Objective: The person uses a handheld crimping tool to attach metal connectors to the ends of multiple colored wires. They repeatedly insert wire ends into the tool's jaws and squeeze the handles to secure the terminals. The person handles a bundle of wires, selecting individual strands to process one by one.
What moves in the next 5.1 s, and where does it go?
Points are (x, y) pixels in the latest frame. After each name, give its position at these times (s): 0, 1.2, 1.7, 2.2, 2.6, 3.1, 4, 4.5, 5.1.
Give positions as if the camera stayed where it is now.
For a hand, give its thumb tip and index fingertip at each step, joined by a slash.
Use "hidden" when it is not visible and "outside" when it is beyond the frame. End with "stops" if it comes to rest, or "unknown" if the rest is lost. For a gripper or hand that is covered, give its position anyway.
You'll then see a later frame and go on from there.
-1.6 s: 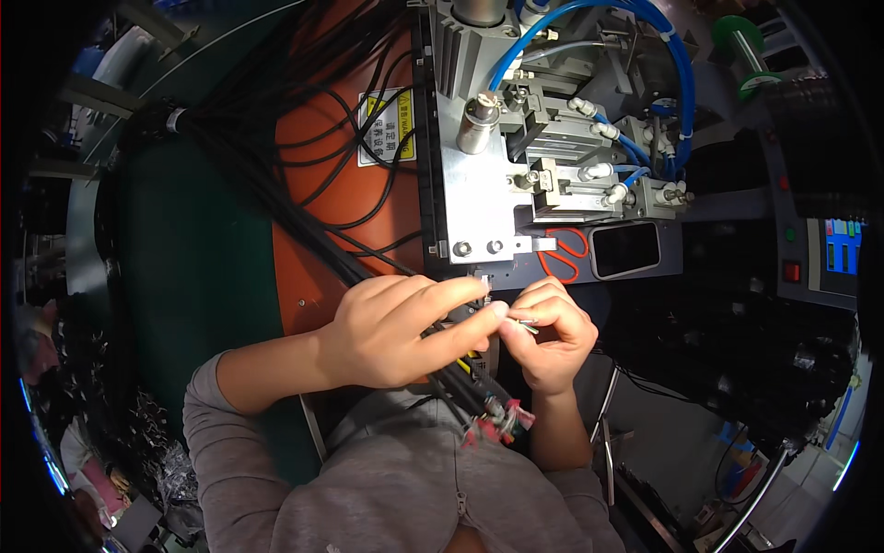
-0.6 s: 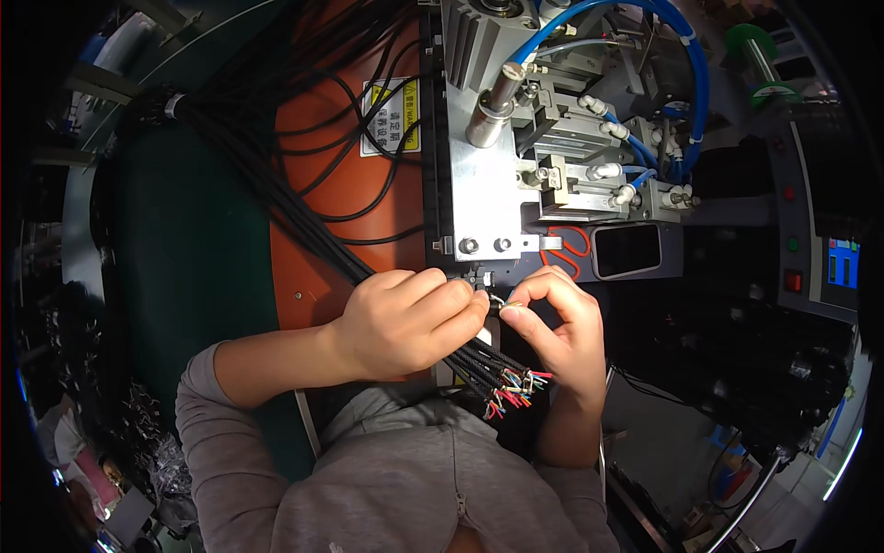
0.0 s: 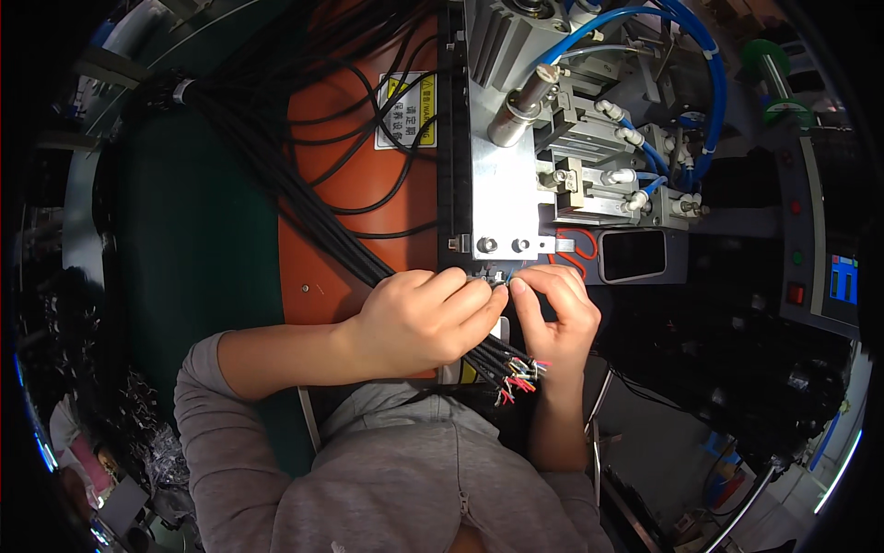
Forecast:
bundle of black cables with colored wire ends: (320, 229) (310, 221) (315, 212) (317, 211) (317, 213) (314, 218) (315, 227) (317, 225) (311, 212)
left hand: (466, 313)/(499, 292) (446, 296)/(459, 276) (482, 329)/(492, 298) (487, 326)/(489, 302) (488, 319)/(484, 306) (468, 313)/(489, 296) (467, 305)/(489, 281) (466, 298)/(476, 284) (479, 316)/(502, 288)
right hand: (515, 282)/(521, 280) (514, 282)/(527, 274) (489, 316)/(510, 310) (499, 316)/(530, 295) (501, 304)/(522, 292) (512, 319)/(518, 314) (509, 276)/(512, 279) (508, 273)/(514, 267) (504, 313)/(525, 299)

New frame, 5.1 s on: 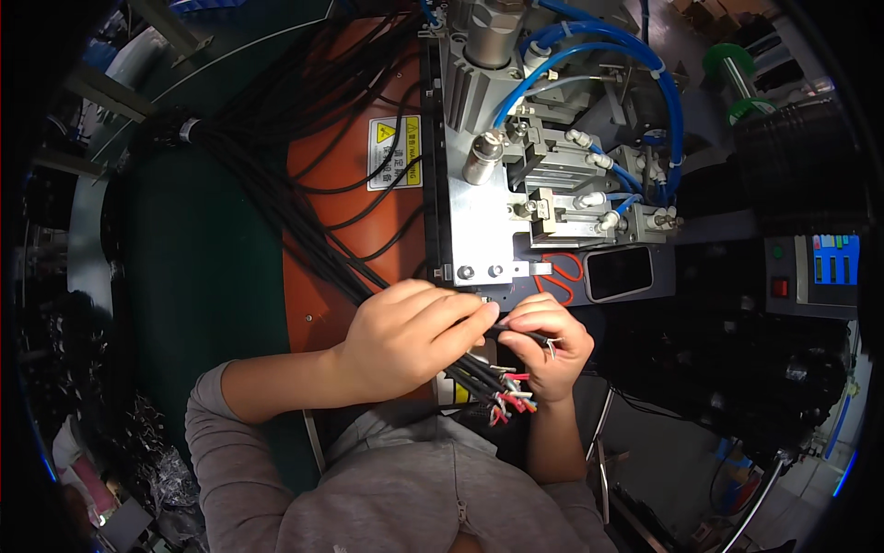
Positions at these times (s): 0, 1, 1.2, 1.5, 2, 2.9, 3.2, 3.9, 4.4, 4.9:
left hand: (467, 339)/(487, 312) (464, 341)/(455, 334) (461, 338)/(462, 331) (456, 341)/(487, 317) (451, 338)/(480, 305) (452, 325)/(472, 306) (435, 328)/(445, 305) (467, 358)/(480, 325) (463, 337)/(468, 320) (454, 337)/(483, 320)
right hand: (491, 336)/(510, 322) (489, 314)/(509, 313) (501, 325)/(518, 324) (510, 318)/(513, 314) (497, 305)/(501, 309) (495, 301)/(495, 308) (496, 308)/(504, 300) (482, 337)/(495, 326) (486, 317)/(505, 310) (505, 320)/(510, 318)

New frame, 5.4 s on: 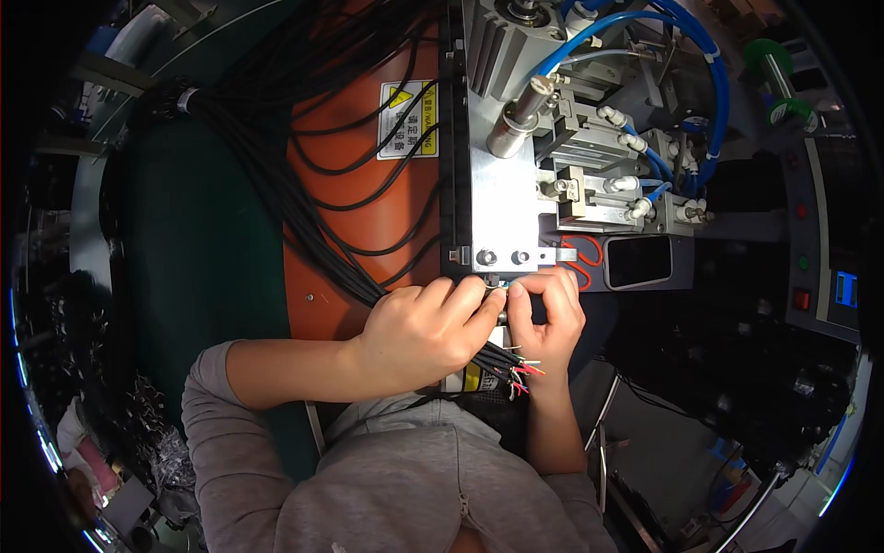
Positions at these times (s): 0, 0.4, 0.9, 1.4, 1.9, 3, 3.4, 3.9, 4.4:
left hand: (467, 315)/(494, 290) (471, 304)/(478, 291) (455, 309)/(470, 287) (473, 332)/(504, 307) (483, 335)/(501, 304) (472, 325)/(497, 305) (462, 322)/(495, 292) (471, 308)/(497, 284) (453, 308)/(466, 285)
right hand: (518, 282)/(521, 290) (507, 276)/(515, 282) (492, 352)/(497, 340) (494, 326)/(513, 309) (500, 332)/(540, 311) (527, 304)/(529, 303) (514, 289)/(519, 295) (514, 284)/(514, 297) (499, 333)/(508, 317)

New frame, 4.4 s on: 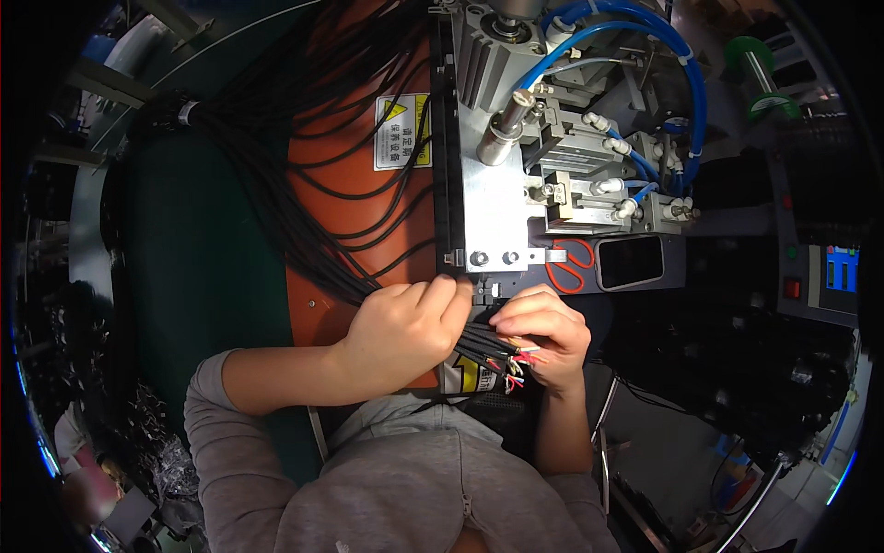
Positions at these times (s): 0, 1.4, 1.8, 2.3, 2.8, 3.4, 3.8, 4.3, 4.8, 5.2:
left hand: (449, 311)/(461, 288) (478, 323)/(477, 308) (465, 317)/(486, 301) (466, 330)/(496, 302) (463, 325)/(490, 292) (461, 317)/(486, 294) (462, 310)/(481, 289) (446, 313)/(457, 298) (484, 330)/(505, 303) (472, 323)/(480, 299)
right hand: (494, 334)/(503, 318) (494, 304)/(510, 305) (507, 313)/(519, 307) (515, 297)/(517, 290) (508, 294)/(511, 296) (504, 289)/(508, 291) (507, 286)/(500, 291) (504, 289)/(509, 285) (511, 323)/(528, 311) (489, 320)/(540, 308)

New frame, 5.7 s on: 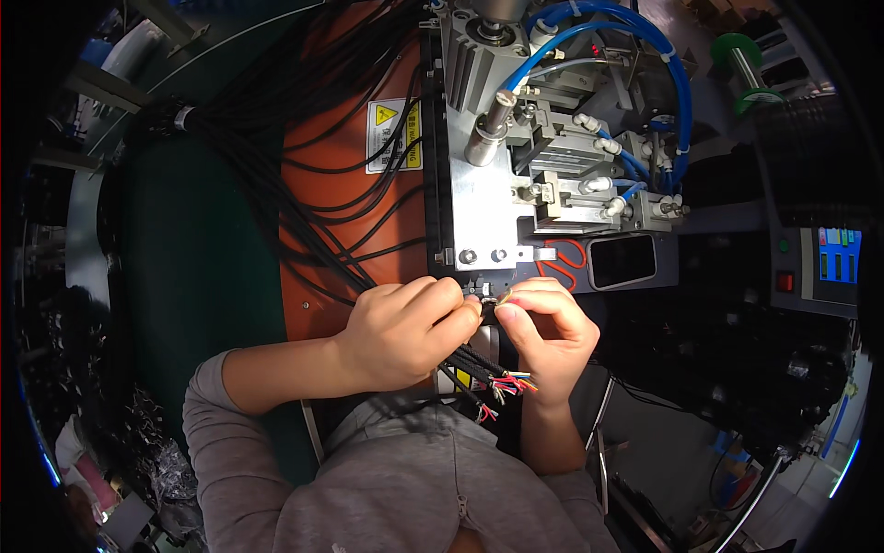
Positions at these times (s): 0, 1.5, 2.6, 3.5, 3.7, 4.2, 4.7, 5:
bundle of black cables with colored wire ends: (305, 229) (305, 234) (292, 208) (272, 190) (270, 191) (278, 191) stops
left hand: (465, 320)/(465, 306) (456, 315)/(476, 292) (472, 322)/(489, 290) (474, 327)/(482, 312) stops
right hand: (489, 307)/(508, 300) (499, 287)/(501, 294) (524, 309)/(531, 301) (504, 313)/(517, 306) (503, 315)/(518, 306) (510, 316)/(525, 310) (498, 302)/(514, 297) (502, 309)/(515, 304)

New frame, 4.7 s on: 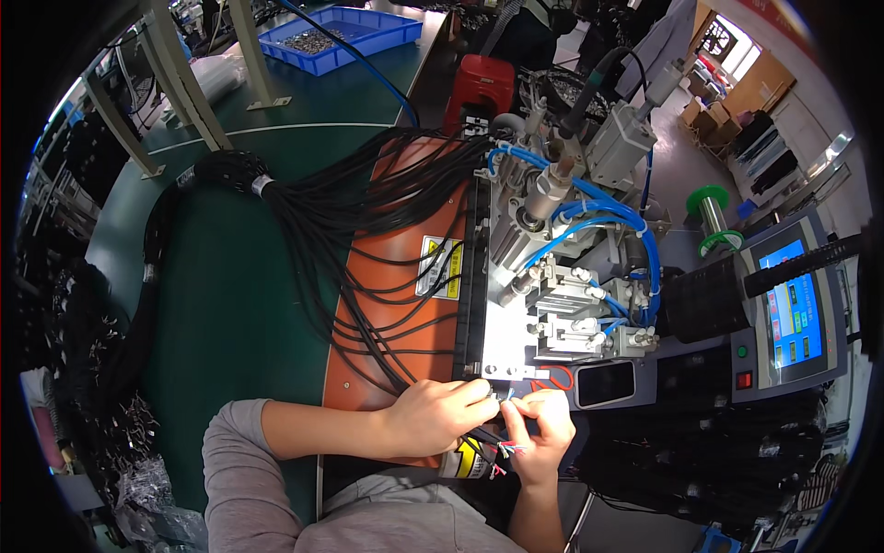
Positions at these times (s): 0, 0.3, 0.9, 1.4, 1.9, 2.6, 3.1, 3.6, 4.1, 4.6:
bundle of black cables with colored wire ends: (340, 282) (339, 282) (337, 277) (344, 284) (352, 310) (353, 312) (351, 323) (352, 325) (352, 322) (361, 320)
left hand: (470, 422)/(483, 411) (472, 424)/(483, 415) (473, 422)/(487, 412) (473, 429)/(488, 417) (473, 426)/(480, 422) (477, 426)/(492, 411) (469, 421)/(484, 400) (469, 409)/(484, 397) (453, 408)/(469, 392) (480, 421)/(493, 403)
right hand: (500, 406)/(513, 404) (502, 413)/(513, 410) (504, 411)/(514, 405) (505, 410)/(515, 409) (504, 419)/(508, 419) (513, 408)/(513, 402) (504, 402)/(506, 406) (506, 396)/(503, 405) (493, 440)/(504, 425) (497, 411)/(521, 404)

